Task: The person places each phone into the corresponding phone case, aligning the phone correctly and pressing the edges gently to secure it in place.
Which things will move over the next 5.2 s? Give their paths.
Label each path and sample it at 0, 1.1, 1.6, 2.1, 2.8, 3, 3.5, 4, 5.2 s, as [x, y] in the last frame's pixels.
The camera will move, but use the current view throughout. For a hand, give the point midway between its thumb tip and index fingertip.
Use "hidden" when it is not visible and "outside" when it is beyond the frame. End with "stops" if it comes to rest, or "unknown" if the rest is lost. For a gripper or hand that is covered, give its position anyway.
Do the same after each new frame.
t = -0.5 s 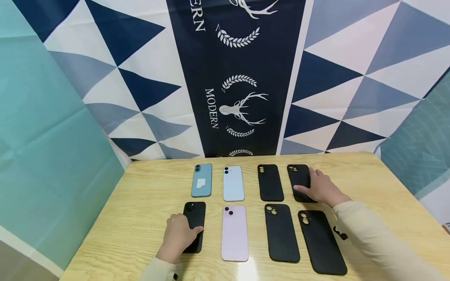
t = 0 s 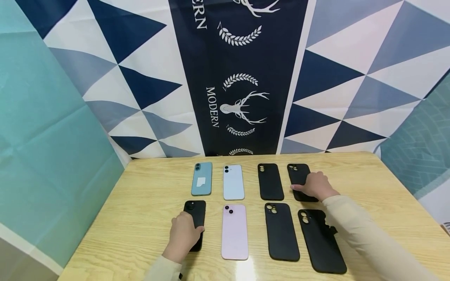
black phone: [193, 226] [196, 226] [193, 226] [194, 226] [210, 207] [212, 206] [220, 208] [225, 205] [229, 205]
black phone case: [302, 182] [300, 179] [301, 182] [302, 179] [281, 188] [278, 191] [274, 194] [265, 198] [252, 199]
left hand: [201, 222] [204, 223] [199, 225] [193, 219] [207, 200] [209, 199] [216, 201] [222, 199] [228, 197]
right hand: [307, 190] [310, 184] [314, 178] [319, 178] [298, 187] [296, 189] [291, 192] [283, 196] [271, 197]

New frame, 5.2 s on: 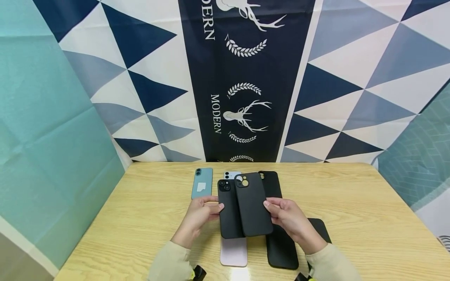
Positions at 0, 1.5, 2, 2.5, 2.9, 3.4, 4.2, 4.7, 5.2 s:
black phone case: [253, 205] [246, 207] [246, 208] [246, 208] [246, 209] [248, 208] [244, 211] [244, 210] [242, 206]
left hand: [229, 202] [236, 204] [239, 205] [239, 204] [240, 204] [244, 201] [240, 206] [239, 205] [238, 201]
right hand: [271, 203] [264, 205] [265, 205] [266, 205] [266, 205] [265, 207] [262, 209] [261, 213] [258, 223]

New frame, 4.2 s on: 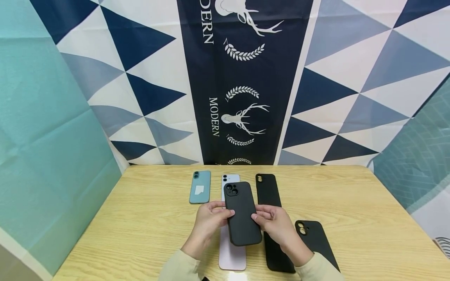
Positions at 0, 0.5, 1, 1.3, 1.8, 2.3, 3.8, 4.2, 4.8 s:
black phone case: [243, 213] [243, 213] [241, 209] [242, 209] [247, 203] [245, 201] [246, 203] [249, 208] [243, 215]
left hand: [238, 208] [238, 207] [236, 203] [237, 203] [247, 219] [246, 222] [247, 224] [249, 226] [242, 204]
right hand: [260, 211] [260, 215] [257, 225] [257, 226] [261, 222] [261, 220] [260, 205] [263, 210] [255, 216]

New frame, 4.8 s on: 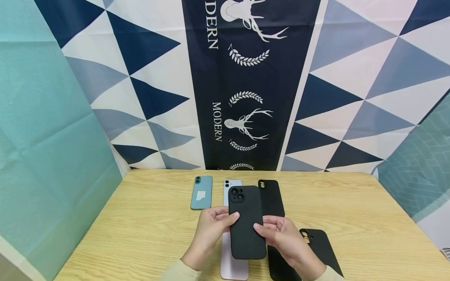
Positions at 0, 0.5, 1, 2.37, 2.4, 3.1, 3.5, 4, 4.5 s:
black phone case: [247, 222] [244, 221] [248, 226] [245, 237] [245, 237] [249, 241] [248, 238] [248, 243] [243, 231]
left hand: [245, 211] [243, 210] [247, 215] [244, 209] [244, 209] [249, 211] [248, 211] [244, 207] [236, 198]
right hand: [259, 223] [259, 216] [266, 204] [261, 215] [261, 215] [261, 207] [262, 207] [258, 210] [256, 225]

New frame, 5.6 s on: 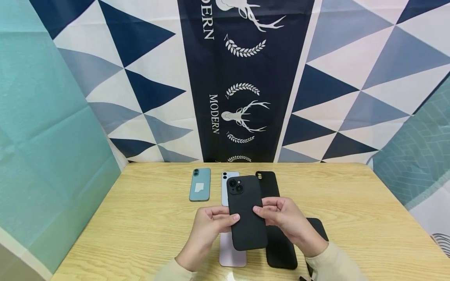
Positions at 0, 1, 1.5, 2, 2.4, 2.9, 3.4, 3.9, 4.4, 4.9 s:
black phone case: [247, 212] [245, 203] [255, 190] [288, 179] [299, 183] [305, 187] [305, 189] [301, 190] stops
left hand: [245, 212] [243, 203] [242, 201] [239, 215] [245, 231] [245, 238] stops
right hand: [259, 207] [259, 212] [273, 199] [304, 186] [316, 188] [321, 191] [321, 194] [318, 195] stops

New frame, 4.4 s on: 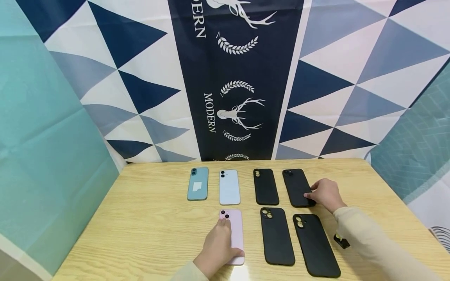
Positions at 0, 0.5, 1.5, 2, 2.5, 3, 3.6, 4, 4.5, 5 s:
pink phone: [231, 237] [231, 237] [232, 236] [234, 236] [236, 235] [233, 235] [232, 236] [235, 232] [232, 226] [231, 226]
black phone case: [277, 236] [277, 236] [276, 235] [269, 235] [268, 235] [268, 238] [263, 236] [259, 231] [253, 227] [248, 225]
left hand: [243, 236] [244, 236] [240, 230] [240, 227] [245, 234] [239, 227] [233, 228] [236, 225] [239, 218] [240, 217]
right hand: [317, 193] [316, 194] [284, 238] [281, 237] [279, 235] [283, 235] [280, 234] [277, 230] [270, 224] [267, 222]

